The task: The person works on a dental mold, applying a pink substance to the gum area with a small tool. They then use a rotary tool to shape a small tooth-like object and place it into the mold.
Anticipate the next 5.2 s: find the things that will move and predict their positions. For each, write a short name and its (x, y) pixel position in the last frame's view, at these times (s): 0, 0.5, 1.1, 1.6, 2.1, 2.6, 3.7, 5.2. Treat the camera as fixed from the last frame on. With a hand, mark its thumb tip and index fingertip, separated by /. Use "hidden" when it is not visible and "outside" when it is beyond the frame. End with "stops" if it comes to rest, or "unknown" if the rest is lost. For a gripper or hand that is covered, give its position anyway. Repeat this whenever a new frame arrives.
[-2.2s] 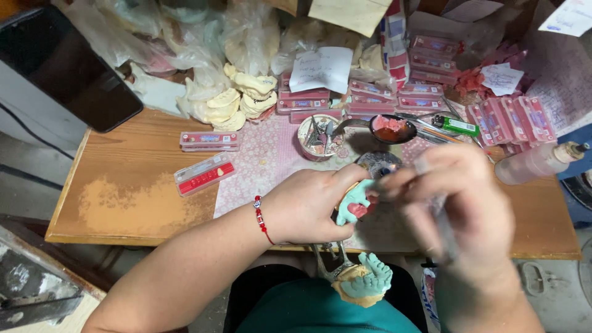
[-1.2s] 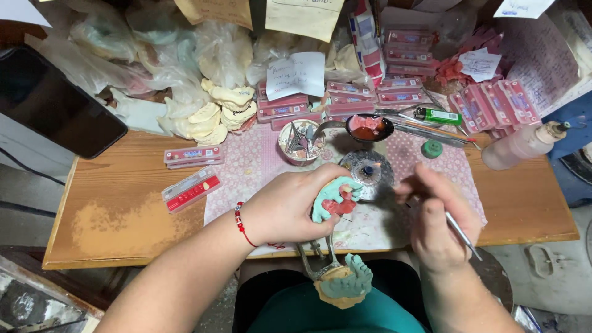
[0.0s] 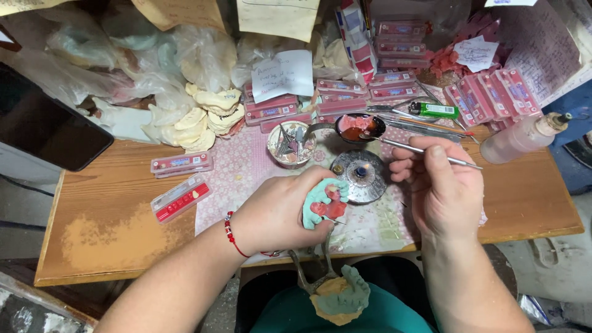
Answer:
slim metal wax spatula: (426, 153) (425, 154) (397, 223) (395, 244) (392, 243) (386, 242) (387, 239) (435, 164)
right hand: (434, 148)/(415, 143) (436, 150)/(421, 145) (406, 231)/(390, 218) (395, 249)/(378, 235) (396, 252)/(377, 239) (391, 254)/(374, 238) (394, 252)/(378, 237) (436, 161)/(425, 153)

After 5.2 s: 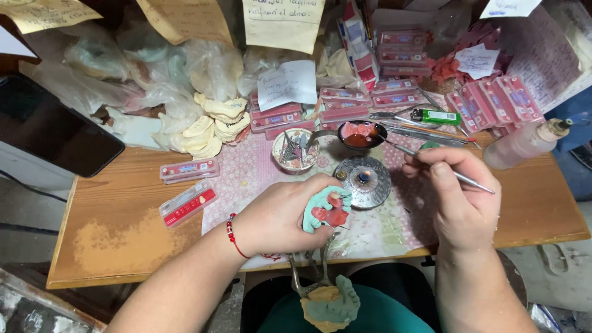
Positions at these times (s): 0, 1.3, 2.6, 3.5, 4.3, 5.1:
teal dental mold on metal articulator: (325, 227) (185, 257) (193, 274) (164, 299) (300, 213) (308, 239)
slim metal wax spatula: (435, 166) (416, 189) (422, 188) stops
left hand: (328, 232)/(337, 191) (188, 251)/(180, 199) (196, 268)/(192, 214) (165, 295)/(164, 239) (305, 211)/(316, 169) (312, 235)/(325, 188)
right hand: (436, 164)/(425, 155) (412, 198)/(416, 201) (255, 198)/(262, 192) (245, 273)/(239, 264) (425, 230)/(426, 227) (336, 244)/(336, 235)

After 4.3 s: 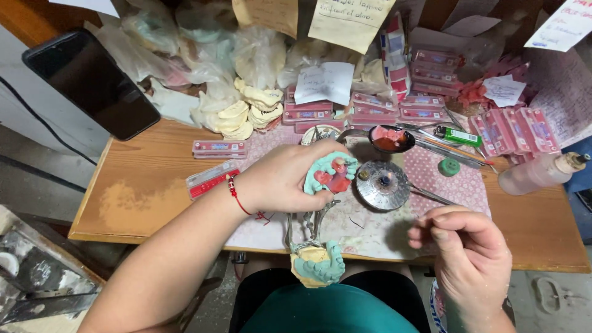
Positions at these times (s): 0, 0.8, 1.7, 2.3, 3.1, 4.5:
teal dental mold on metal articulator: (324, 199) (329, 222) (331, 236) (332, 236) (300, 218) (307, 238)
small artificial tooth: hidden (356, 217) (352, 223) (328, 213) (299, 201) (303, 248)
left hand: (329, 197)/(345, 160) (333, 220)/(351, 178) (327, 229)/(346, 193) (321, 230)/(344, 194) (304, 209)/(309, 175) (301, 215)/(321, 199)
right hand: (440, 230)/(441, 228) (357, 229)/(359, 220) (355, 245)/(352, 230) (361, 234)/(364, 217) (319, 288)/(345, 195) (304, 274)/(327, 204)

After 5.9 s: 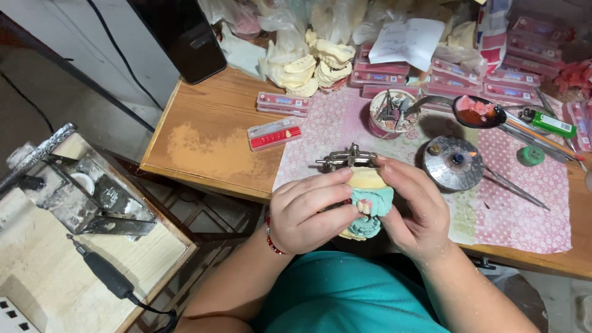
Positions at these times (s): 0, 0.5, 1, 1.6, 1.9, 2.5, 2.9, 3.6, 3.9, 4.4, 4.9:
left hand: (357, 213)/(360, 214) (354, 210)/(358, 216) (353, 207)/(359, 214) (352, 205)/(360, 209) (353, 208)/(363, 210) (359, 211)/(357, 209) (357, 211)/(359, 210) (358, 267)/(361, 163) (365, 243)/(362, 168) (368, 237)/(367, 174) (356, 211)/(370, 167)
right hand: (375, 201)/(382, 170) (374, 201)/(380, 171) (372, 200)/(378, 172) (373, 202)/(379, 173) (372, 203)/(378, 173) (373, 203)/(379, 173) (374, 203)/(379, 174) (361, 259)/(385, 167) (360, 235)/(385, 167) (363, 242)/(384, 173) (366, 239)/(384, 174)

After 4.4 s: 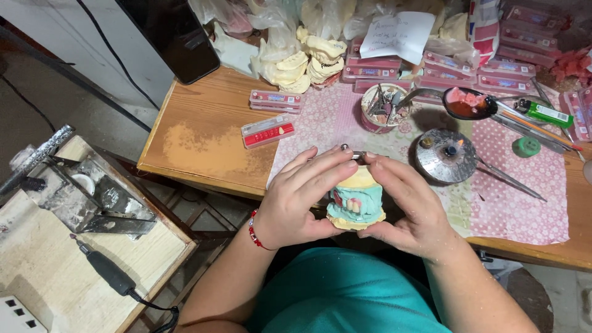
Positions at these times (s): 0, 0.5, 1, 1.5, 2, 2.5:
left hand: (359, 229)/(356, 167) (344, 203)/(359, 159) (351, 200)/(366, 160) (354, 216)/(345, 212) (351, 213)/(350, 210) (349, 210)/(351, 208)

